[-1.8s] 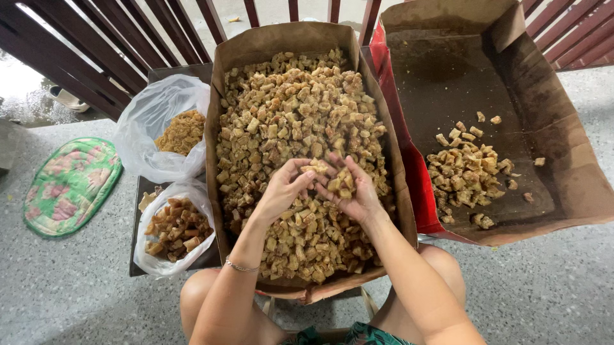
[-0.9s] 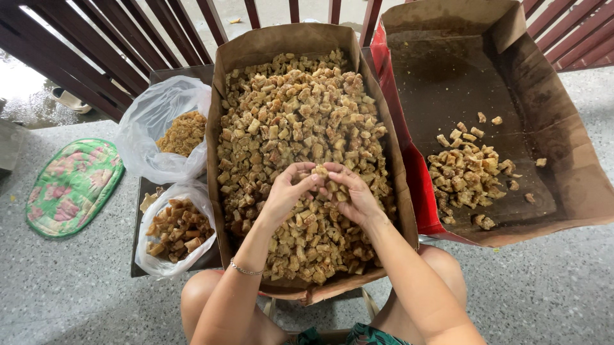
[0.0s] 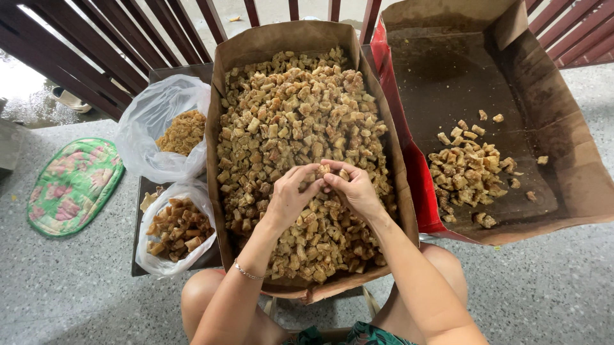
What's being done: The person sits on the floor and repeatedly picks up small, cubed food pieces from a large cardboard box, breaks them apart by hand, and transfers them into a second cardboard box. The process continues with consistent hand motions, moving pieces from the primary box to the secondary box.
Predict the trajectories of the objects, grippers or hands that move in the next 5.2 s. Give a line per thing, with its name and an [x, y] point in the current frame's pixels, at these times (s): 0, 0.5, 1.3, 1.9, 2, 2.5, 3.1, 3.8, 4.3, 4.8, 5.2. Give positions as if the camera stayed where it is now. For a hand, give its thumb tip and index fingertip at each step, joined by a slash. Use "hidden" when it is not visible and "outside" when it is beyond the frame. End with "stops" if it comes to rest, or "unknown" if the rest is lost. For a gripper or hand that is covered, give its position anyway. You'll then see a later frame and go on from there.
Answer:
left hand: [320, 184]/[317, 165] [321, 184]/[316, 167] [315, 174]/[315, 168] [318, 175]/[313, 171] [317, 175]/[313, 171] [316, 175]/[315, 156] [309, 171]/[319, 167] [318, 178]/[325, 157] [319, 177]/[324, 168] [312, 177]/[314, 149] [300, 170]/[308, 149]
right hand: [329, 176]/[322, 161] [327, 180]/[323, 166] [324, 180]/[319, 167] [323, 179]/[320, 171] [323, 178]/[319, 170] [322, 181]/[322, 159] [320, 179]/[320, 167] [345, 163]/[329, 159] [350, 161]/[324, 162] stops

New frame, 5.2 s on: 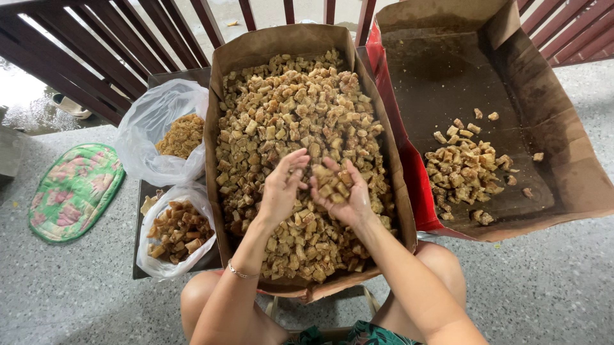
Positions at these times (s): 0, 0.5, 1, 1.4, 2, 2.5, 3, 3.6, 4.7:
handful of golden fried cubes: [333, 184] [470, 147] hidden hidden hidden hidden hidden hidden hidden
left hand: [298, 171]/[306, 149] [324, 197]/[325, 172] [336, 221]/[330, 192] [317, 209]/[324, 187] [316, 178]/[327, 153] [320, 181]/[335, 161] [326, 196]/[332, 188] [309, 213]/[311, 204] [279, 228]/[278, 202]
right hand: [349, 160]/[325, 160] [502, 124]/[485, 126] [405, 145]/[391, 150] [378, 155]/[362, 155] [364, 161]/[332, 155] [364, 162]/[333, 155] [360, 166]/[343, 153] [347, 173]/[335, 160] [354, 171]/[345, 169]

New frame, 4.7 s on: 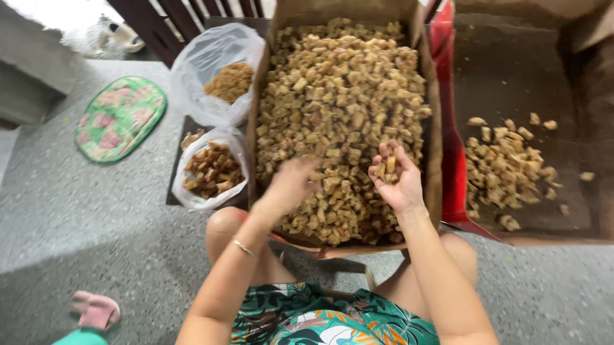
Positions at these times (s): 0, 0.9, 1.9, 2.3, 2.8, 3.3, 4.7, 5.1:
handful of golden fried cubes: [388, 169] [391, 167] [395, 165] [402, 163] [401, 165] [394, 167] [418, 161] [502, 154]
left hand: [315, 186]/[320, 161] [380, 156]/[391, 143] [372, 156]/[379, 122] [368, 195]/[369, 176] [352, 170]/[361, 158] [385, 150]/[406, 134] [341, 161]/[345, 153] [342, 178]/[348, 171]
right hand: [404, 147]/[395, 143] [423, 151]/[393, 138] [434, 151]/[400, 134] [442, 153]/[411, 135] [443, 154]/[408, 136] [431, 150]/[396, 134] [456, 155]/[428, 139] [553, 136]/[520, 135]

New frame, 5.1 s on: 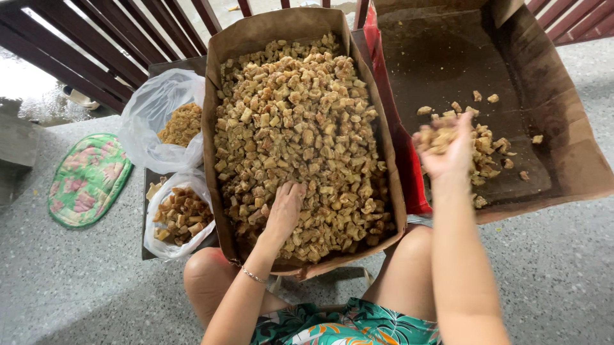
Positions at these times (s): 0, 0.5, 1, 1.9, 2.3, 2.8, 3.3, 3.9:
handful of golden fried cubes: hidden hidden hidden [337, 193] [342, 178] [338, 173] [336, 170] [339, 166]
left hand: [298, 197]/[302, 189] [320, 186]/[326, 177] [335, 219]/[329, 190] [325, 176]/[338, 147] [318, 179]/[340, 144] [312, 162]/[317, 130] [321, 146]/[330, 130] [317, 171]/[328, 156]
right hand: [474, 112]/[447, 117] [427, 123]/[413, 127] [375, 144]/[367, 146] [374, 143]/[342, 141] [367, 144]/[329, 144] [361, 146]/[327, 148] [353, 148]/[325, 147] [357, 151]/[332, 144]

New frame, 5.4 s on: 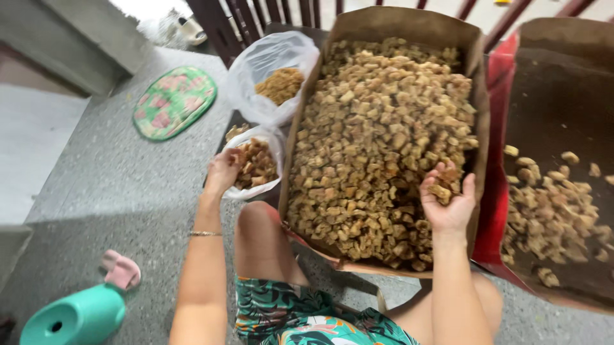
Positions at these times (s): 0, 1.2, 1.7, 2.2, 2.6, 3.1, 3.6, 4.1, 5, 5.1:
handful of golden fried cubes: [444, 183] [385, 165] [379, 167] [376, 170] stops
left hand: [240, 162]/[240, 150] [311, 175]/[288, 151] [322, 174]/[319, 156] [344, 157]/[355, 150] [354, 158]/[362, 148] [334, 150]/[339, 139] [363, 165]/[368, 146] [355, 157]/[361, 150] [362, 156]/[362, 145] [367, 162]/[371, 152]
right hand: [473, 174]/[452, 164] [408, 151]/[390, 146] [406, 150]/[382, 140] [404, 152]/[374, 144] [395, 152]/[365, 147] [387, 155]/[372, 150] [400, 155]/[364, 150] [400, 158]/[370, 150] stops

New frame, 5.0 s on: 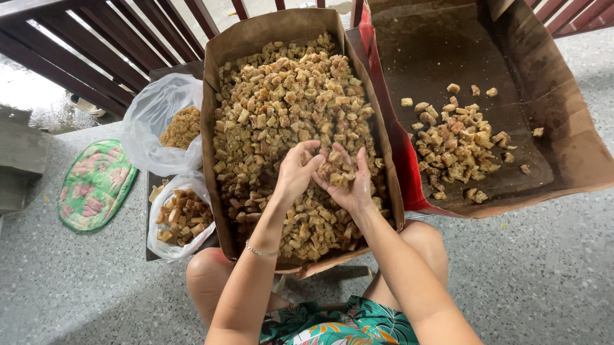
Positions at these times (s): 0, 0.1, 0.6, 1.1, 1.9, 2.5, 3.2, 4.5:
left hand: [321, 155]/[321, 145] [326, 160]/[330, 149] [300, 168]/[306, 147] [292, 191]/[296, 179] [296, 142]/[309, 138] [323, 158]/[324, 139] [314, 148]/[313, 133] [330, 224]/[317, 194]
right hand: [365, 150]/[336, 145] [363, 149]/[335, 146] [356, 147]/[348, 140] [360, 146]/[351, 138] [362, 148]/[333, 143] [363, 150]/[333, 145] [362, 148]/[331, 144] [422, 101]/[417, 108]

